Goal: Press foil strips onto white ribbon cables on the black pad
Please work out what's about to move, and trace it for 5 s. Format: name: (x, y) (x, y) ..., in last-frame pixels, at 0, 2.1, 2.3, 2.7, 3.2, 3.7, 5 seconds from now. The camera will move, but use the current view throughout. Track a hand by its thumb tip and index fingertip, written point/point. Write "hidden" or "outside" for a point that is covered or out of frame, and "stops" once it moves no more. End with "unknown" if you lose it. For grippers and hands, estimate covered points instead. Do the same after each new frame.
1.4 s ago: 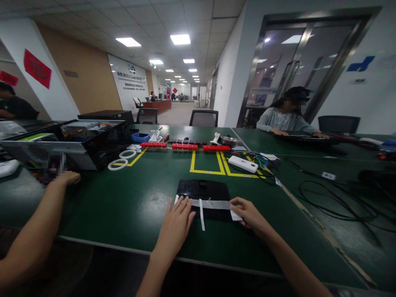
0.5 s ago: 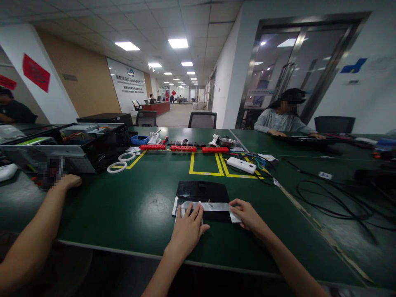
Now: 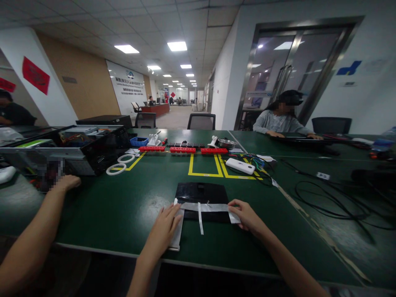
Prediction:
white ribbon cable with silver foil: (200, 207) hidden (315, 172) (234, 163) (199, 207) stops
left hand: (180, 216)/(184, 206) (170, 222)/(174, 213) (170, 222)/(174, 213) (170, 222)/(174, 212) (163, 219)/(169, 212) (201, 221)/(202, 207) (171, 217)/(177, 209)

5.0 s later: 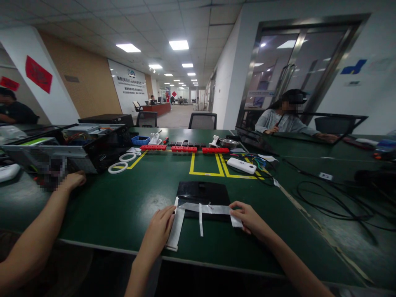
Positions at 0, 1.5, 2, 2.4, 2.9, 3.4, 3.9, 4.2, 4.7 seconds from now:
white ribbon cable with silver foil: (200, 208) hidden hidden hidden (236, 174) (201, 206) (201, 208) (204, 209) (204, 209)
left hand: (172, 215)/(178, 208) (172, 220)/(178, 211) (171, 220)/(178, 211) (171, 220)/(177, 211) (171, 220)/(177, 212) (164, 216)/(168, 210) (184, 218)/(188, 206) (217, 232)/(207, 208) (214, 230)/(207, 208)

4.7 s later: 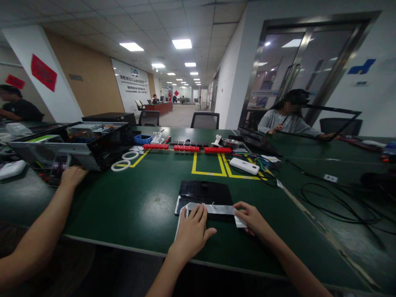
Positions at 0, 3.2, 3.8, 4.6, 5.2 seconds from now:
white ribbon cable with silver foil: (207, 209) (314, 181) (212, 188) (203, 207) (206, 208)
left hand: (216, 230)/(210, 208) (173, 223)/(177, 211) (168, 224)/(176, 213) (173, 216)/(179, 207) (213, 227)/(208, 207)
right hand: (233, 210)/(231, 209) (348, 214)/(362, 216) (247, 201)/(245, 198) (231, 209)/(230, 208) (231, 209)/(229, 207)

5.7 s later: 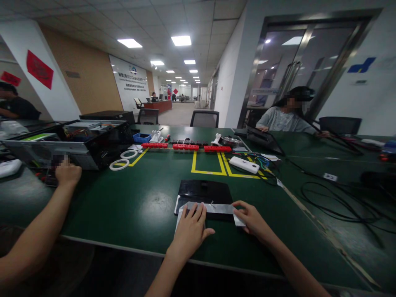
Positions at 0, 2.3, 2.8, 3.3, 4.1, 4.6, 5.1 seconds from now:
left hand: (216, 231)/(208, 207) (170, 220)/(177, 212) (170, 219)/(176, 212) (170, 219)/(176, 212) (168, 219)/(175, 212) (185, 216)/(190, 206) (213, 228)/(209, 209)

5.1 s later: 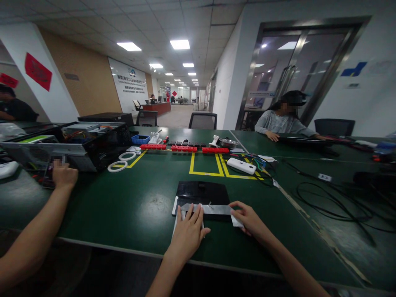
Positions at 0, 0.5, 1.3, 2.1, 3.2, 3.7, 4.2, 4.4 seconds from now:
white ribbon cable with silver foil: (204, 209) (203, 209) (201, 209) (221, 179) hidden hidden hidden (222, 189)
left hand: (210, 228)/(206, 210) (211, 228)/(206, 209) (173, 214)/(176, 206) (167, 221)/(172, 213) (167, 222)/(172, 213) (167, 222)/(172, 213) (166, 222)/(171, 213) (161, 221)/(168, 212)
right hand: (230, 210)/(228, 208) (229, 210)/(227, 209) (230, 210)/(228, 209) (257, 191)/(257, 188) unknown

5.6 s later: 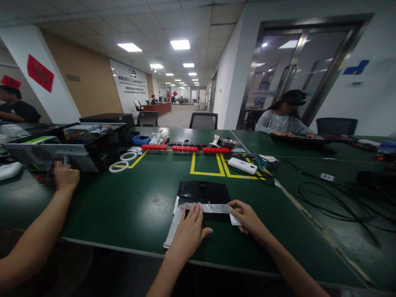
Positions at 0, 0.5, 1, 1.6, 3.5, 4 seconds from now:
left hand: (212, 228)/(205, 207) (212, 230)/(206, 208) (210, 227)/(206, 208) (169, 221)/(173, 212) (170, 221)/(176, 214) (169, 221)/(175, 214)

